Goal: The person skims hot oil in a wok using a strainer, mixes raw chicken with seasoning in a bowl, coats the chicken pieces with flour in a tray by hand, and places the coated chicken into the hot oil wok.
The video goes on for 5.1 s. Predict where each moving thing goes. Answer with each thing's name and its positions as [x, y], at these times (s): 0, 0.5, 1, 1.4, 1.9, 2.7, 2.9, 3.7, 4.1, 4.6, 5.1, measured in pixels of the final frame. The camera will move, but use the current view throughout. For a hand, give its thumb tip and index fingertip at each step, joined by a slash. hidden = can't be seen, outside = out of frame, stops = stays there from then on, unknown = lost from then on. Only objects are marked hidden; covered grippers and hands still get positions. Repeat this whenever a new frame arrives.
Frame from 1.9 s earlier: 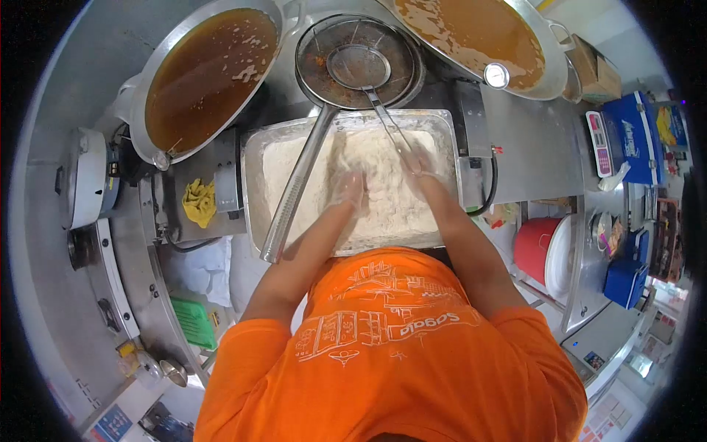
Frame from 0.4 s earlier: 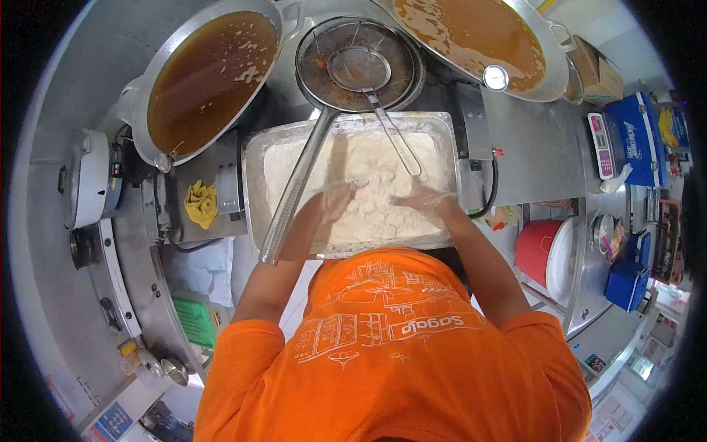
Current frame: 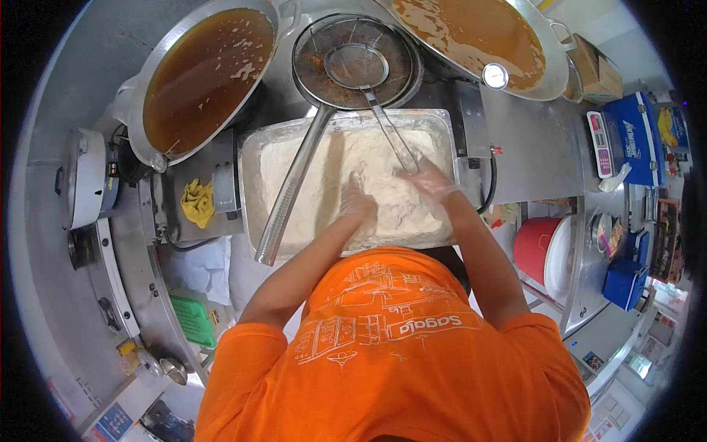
handful of flour-coated chicken pieces: [387, 193] [379, 192] [391, 195] [380, 178] [375, 201] [383, 186] [373, 197] [382, 187] [379, 193] [388, 190] [380, 204]
left hand: [370, 190]/[355, 168] [361, 178]/[356, 175] [380, 194]/[365, 177] [365, 167]/[362, 159] [369, 217]/[374, 193] [357, 180]/[357, 176] [361, 190]/[357, 189] [365, 173]/[360, 171] [365, 213]/[367, 201] [369, 193]/[361, 186] [366, 214]/[375, 183]
right hand: [395, 168]/[408, 157] [393, 187]/[406, 177] [400, 181]/[408, 165] [384, 161]/[392, 152] [386, 201]/[391, 194] [394, 174]/[394, 172] [397, 197]/[395, 188] [376, 173]/[389, 157] [386, 207]/[392, 191] [400, 158]/[414, 147] [396, 220]/[392, 198]

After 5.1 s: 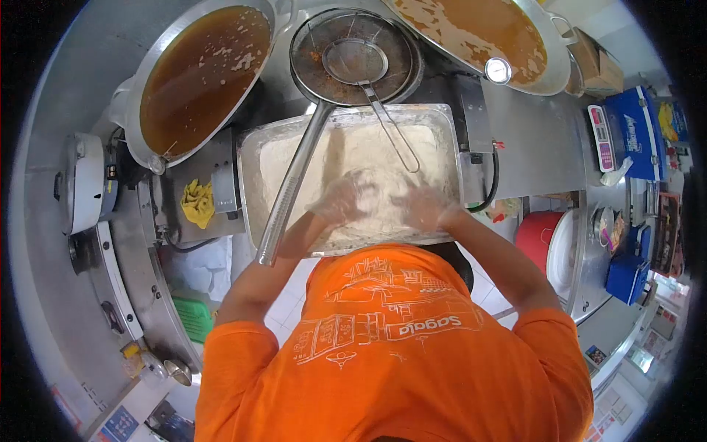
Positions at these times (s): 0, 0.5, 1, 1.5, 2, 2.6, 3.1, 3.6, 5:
handful of flour-coated chicken pieces: [382, 201] [383, 174] [386, 185] [385, 199] [393, 193] [386, 199] [382, 181] [383, 196] [381, 167]
left hand: [368, 211]/[376, 180] [370, 189]/[364, 167] [371, 175]/[363, 163] [360, 219]/[375, 196] [370, 187]/[367, 172] [372, 167]/[377, 173] [358, 155]/[362, 155] [356, 216]/[367, 189] [300, 196]/[308, 184]
right hand: [399, 217]/[394, 194] [397, 183]/[406, 169] [408, 151]/[422, 150] [399, 223]/[392, 188] [416, 173]/[419, 168] [388, 184]/[400, 166] [400, 153]/[414, 150] [410, 223]/[398, 184] [377, 173]/[379, 159]

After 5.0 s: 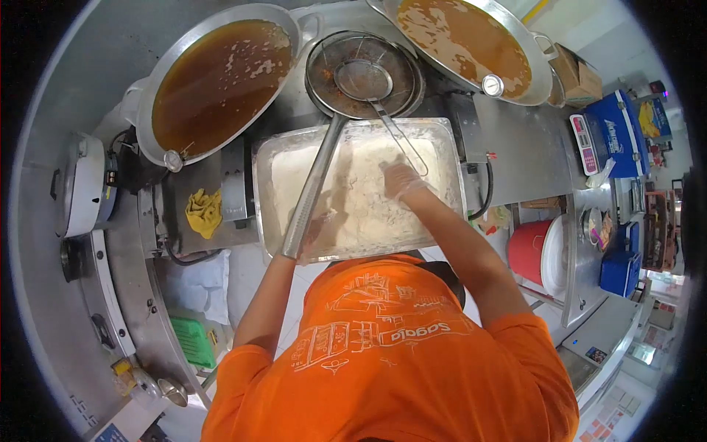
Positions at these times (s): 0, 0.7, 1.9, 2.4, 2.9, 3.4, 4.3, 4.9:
handful of flour-coated chicken pieces: [389, 177] [372, 194] [397, 187] [231, 75] [214, 126] [215, 120] hidden hidden
left hand: [317, 200]/[323, 190] [307, 231]/[293, 211] [313, 233]/[294, 212] [309, 228]/[301, 210] [303, 231]/[297, 214] [301, 232]/[296, 217] [299, 229]/[294, 222] [294, 220]/[297, 224]
right hand: [386, 181]/[387, 169] [374, 207]/[368, 195] [413, 184]/[398, 160] [243, 62]/[229, 53] [225, 113]/[230, 111] [215, 112]/[222, 104] [269, 75]/[279, 74] [355, 191]/[348, 174]

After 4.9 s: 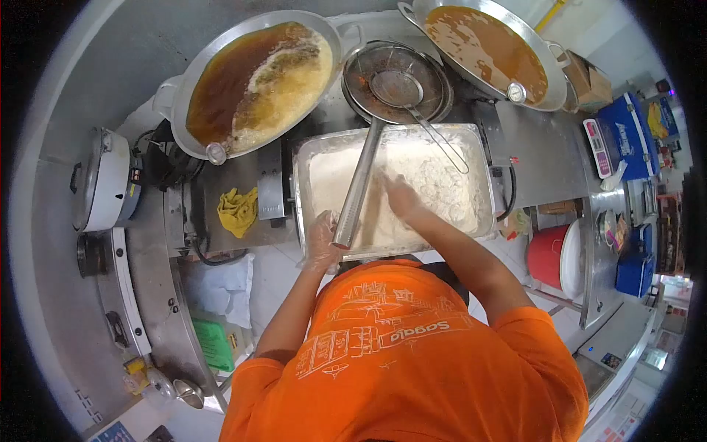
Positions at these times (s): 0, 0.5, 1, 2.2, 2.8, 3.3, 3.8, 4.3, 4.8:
handful of flour-coated chicken pieces: [435, 190] [437, 186] [436, 177] [429, 184] [432, 175] [436, 176] [445, 184] [411, 168] [276, 99]
left hand: [338, 216]/[341, 220] [342, 225]/[340, 224] [337, 222]/[337, 219] [337, 222]/[338, 225] [342, 224]/[340, 225] [339, 218]/[344, 222] [349, 238]/[336, 228] [345, 233]/[336, 229] [345, 230]/[336, 227]
right hand: [391, 192]/[384, 175] [433, 185]/[437, 173] [428, 176]/[442, 167] [430, 194]/[428, 179] [440, 179]/[437, 164] [429, 168]/[434, 168] [444, 179]/[447, 175] [418, 162]/[411, 156] [277, 99]/[279, 84]

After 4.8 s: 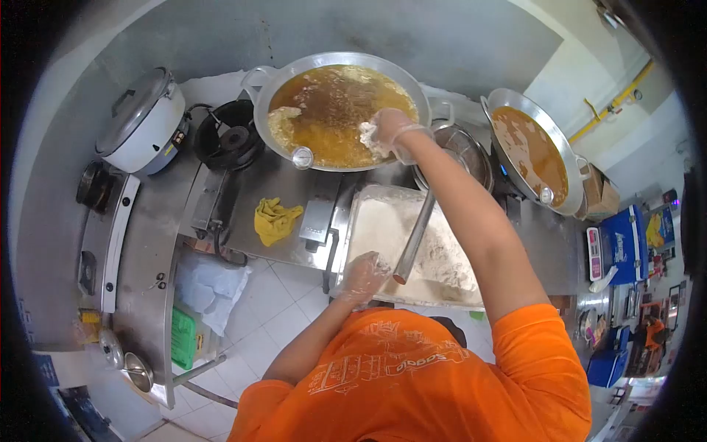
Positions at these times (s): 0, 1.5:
right hand: [375, 137]/[378, 126] [476, 272]/[474, 266]

